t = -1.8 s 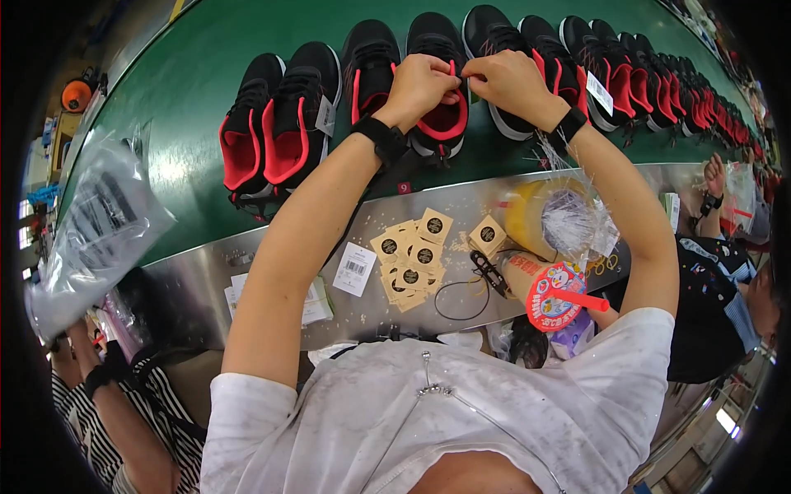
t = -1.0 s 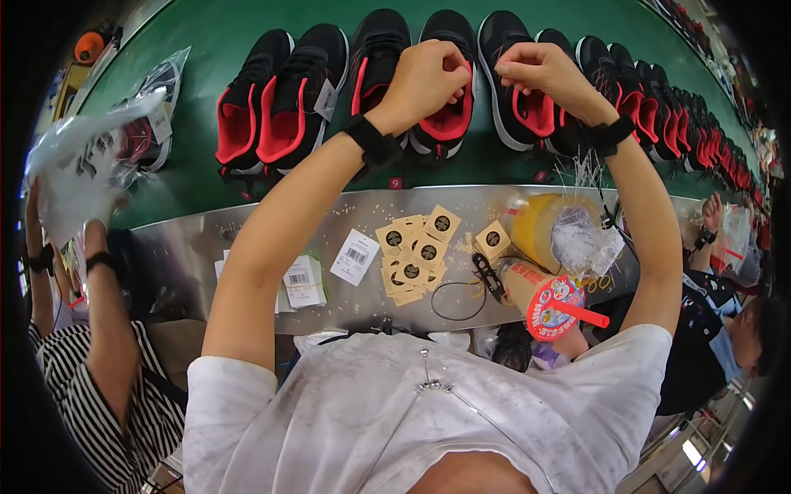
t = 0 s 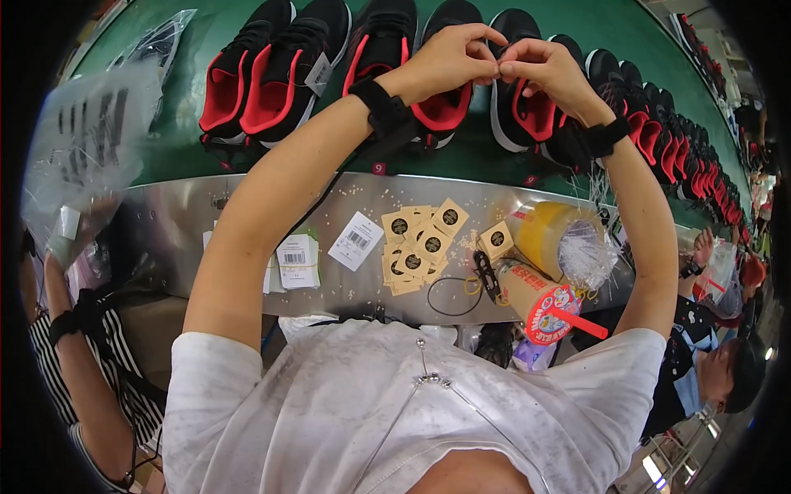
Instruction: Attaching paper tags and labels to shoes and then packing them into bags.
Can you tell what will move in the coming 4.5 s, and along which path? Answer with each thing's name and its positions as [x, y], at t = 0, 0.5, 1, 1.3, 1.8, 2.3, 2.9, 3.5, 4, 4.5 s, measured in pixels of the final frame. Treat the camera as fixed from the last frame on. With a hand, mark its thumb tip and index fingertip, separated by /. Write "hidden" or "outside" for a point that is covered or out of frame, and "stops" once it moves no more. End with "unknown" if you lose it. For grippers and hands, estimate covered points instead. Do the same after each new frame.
white and green barcode tag: [356, 241] [356, 241] [356, 241] [362, 242] [366, 230] [363, 243] [433, 274] [589, 279] [610, 221] [611, 186]
left hand: [502, 68]/[507, 48] [482, 62]/[490, 36] [378, 234]/[352, 217] [362, 243]/[341, 225] [366, 230]/[364, 214] [356, 231]/[354, 222] [431, 256]/[437, 245] [581, 254]/[584, 249] [604, 205]/[611, 193] [608, 169]/[601, 151]
right hand: [509, 65]/[507, 64] [505, 72]/[500, 65] [721, 404]/[702, 411] [457, 323]/[454, 320] [436, 253]/[448, 240] [449, 256]/[454, 252] [532, 399]/[533, 380] [645, 256]/[646, 233] [735, 274]/[732, 262] [675, 186]/[666, 170]

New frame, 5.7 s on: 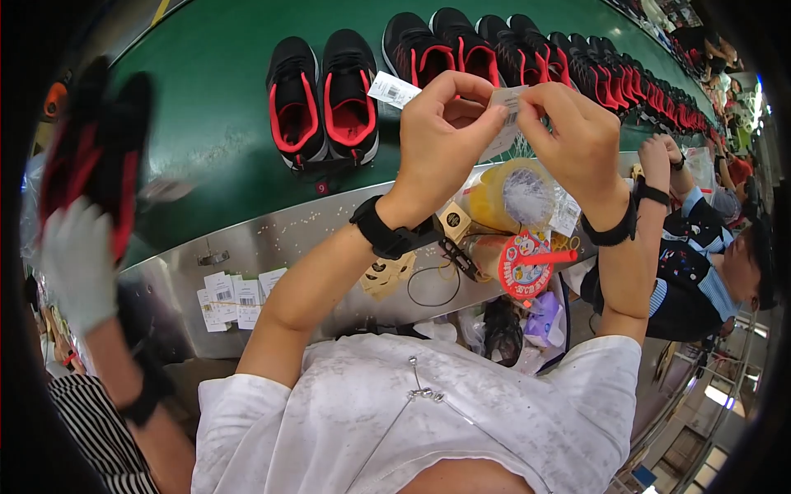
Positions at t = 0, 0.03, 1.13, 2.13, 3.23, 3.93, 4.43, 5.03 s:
white and green barcode tag: [504, 117] [505, 117] [514, 92] [438, 46] [461, 92] [417, 60] [403, 61] [387, 66]
left hand: [509, 111]/[496, 94] [508, 112]/[497, 96] [507, 114]/[500, 95] [484, 98]/[500, 74] [394, 16]/[393, 27] [402, 52]/[401, 52] [388, 55]/[390, 52] [371, 58]/[374, 54]
right hand: [533, 103]/[538, 105] [533, 103]/[537, 105] [534, 104]/[540, 101] [519, 79]/[506, 65] [445, 49]/[446, 56] [415, 42]/[414, 44] [400, 45]/[401, 46] [382, 46]/[377, 42]

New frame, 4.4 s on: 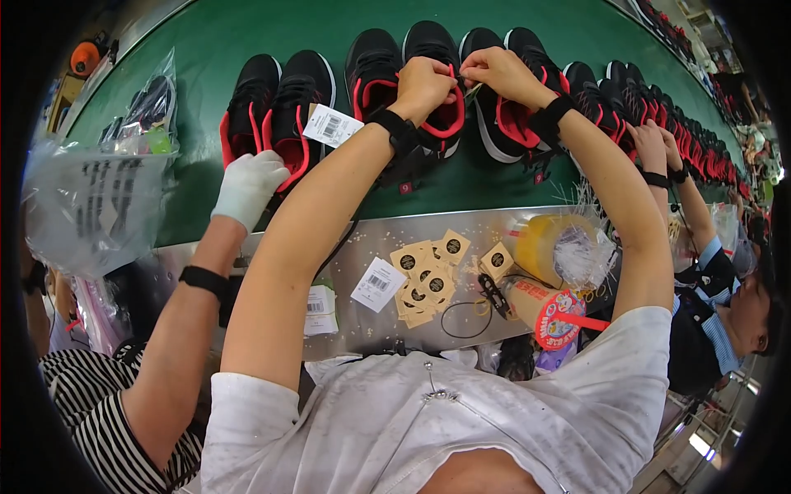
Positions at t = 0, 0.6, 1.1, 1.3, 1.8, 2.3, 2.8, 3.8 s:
white and green barcode tag: [470, 89] [452, 92] [442, 92] [438, 92] [427, 92] [405, 89] [396, 87] [340, 92]
left hand: [456, 80]/[459, 77] [439, 81]/[442, 76] [409, 78]/[417, 77] [417, 74]/[420, 79] [398, 78]/[396, 84] [399, 59]/[400, 62] [366, 42]/[371, 46] [300, 39]/[303, 37]
right hand: [470, 72]/[469, 73] [453, 70]/[448, 65] [424, 77]/[417, 65] [431, 75]/[423, 60] [421, 80]/[429, 78] [434, 40]/[427, 50] [426, 59]/[424, 60] [364, 79]/[365, 77]

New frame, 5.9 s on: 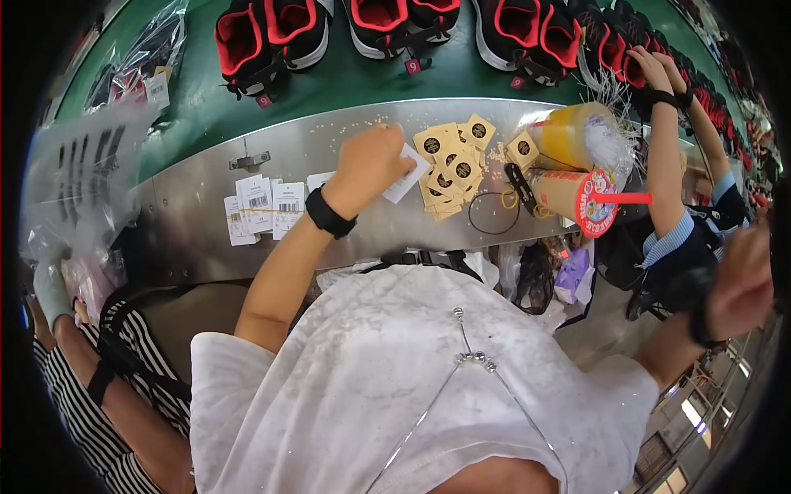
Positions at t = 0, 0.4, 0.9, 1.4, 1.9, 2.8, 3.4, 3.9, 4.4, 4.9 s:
white and green barcode tag: [407, 175] [383, 156] [474, 179] [540, 146] [619, 153] [652, 115] [645, 108] outside hidden hidden
left hand: [414, 160]/[394, 145] [391, 138]/[394, 143] [470, 176]/[468, 170] [535, 140]/[536, 130] [629, 150]/[632, 144] [656, 102]/[647, 83] [646, 100]/[637, 80] [594, 48]/[607, 42] outside outside

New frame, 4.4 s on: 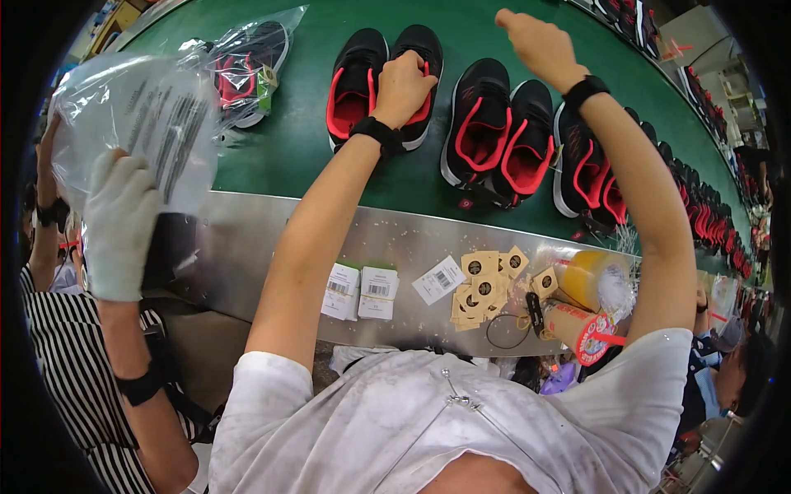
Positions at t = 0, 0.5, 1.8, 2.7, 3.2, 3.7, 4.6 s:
white and green barcode tag: [439, 280] [439, 280] [439, 280] [439, 280] [445, 281] [451, 282] [519, 286]
left hand: [439, 76]/[426, 65] [416, 79]/[416, 75] [388, 49]/[389, 40] [364, 62]/[343, 26] [458, 275]/[444, 262] [456, 269]/[456, 257] [519, 275]/[520, 268]
right hand: [511, 36]/[505, 26] [427, 70]/[425, 69] [402, 45]/[400, 46] [376, 43]/[378, 40] [731, 368]/[720, 349] [483, 292]/[505, 289] [610, 436]/[612, 422]

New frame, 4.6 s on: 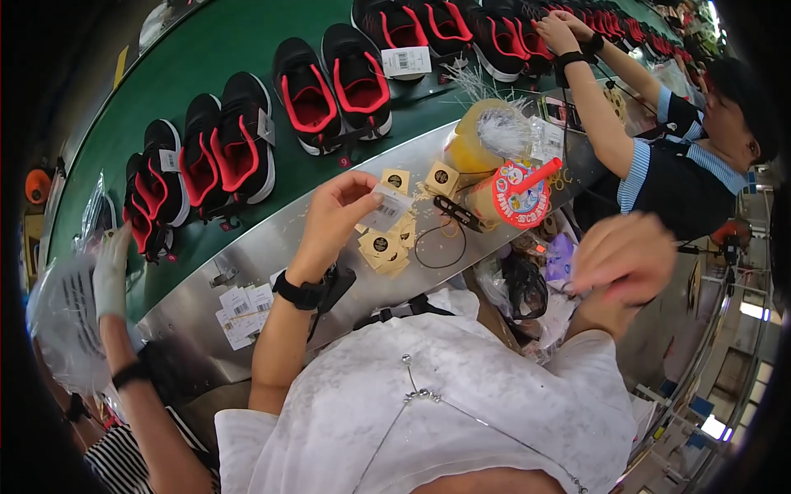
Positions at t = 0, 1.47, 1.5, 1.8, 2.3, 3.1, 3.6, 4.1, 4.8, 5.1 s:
white and green barcode tag: [387, 207] [486, 68] [487, 67] [484, 70] hidden hidden [413, 70] [405, 68] [394, 65] [389, 64]
left hand: [384, 198]/[383, 191] [475, 60]/[467, 54] [477, 60]/[469, 54] [480, 67]/[472, 59] [474, 45]/[476, 36] [426, 72]/[410, 64] [404, 64]/[403, 63] [398, 69]/[396, 67] [384, 74]/[388, 70] [374, 70]/[372, 71]
right hand: [602, 291]/[585, 275] [515, 66]/[501, 37] [513, 66]/[498, 34] [507, 67]/[494, 38] [485, 23]/[479, 21] [445, 71]/[439, 73] [417, 58]/[411, 58] [403, 59]/[402, 58] [391, 67]/[389, 60] [402, 51]/[405, 42]

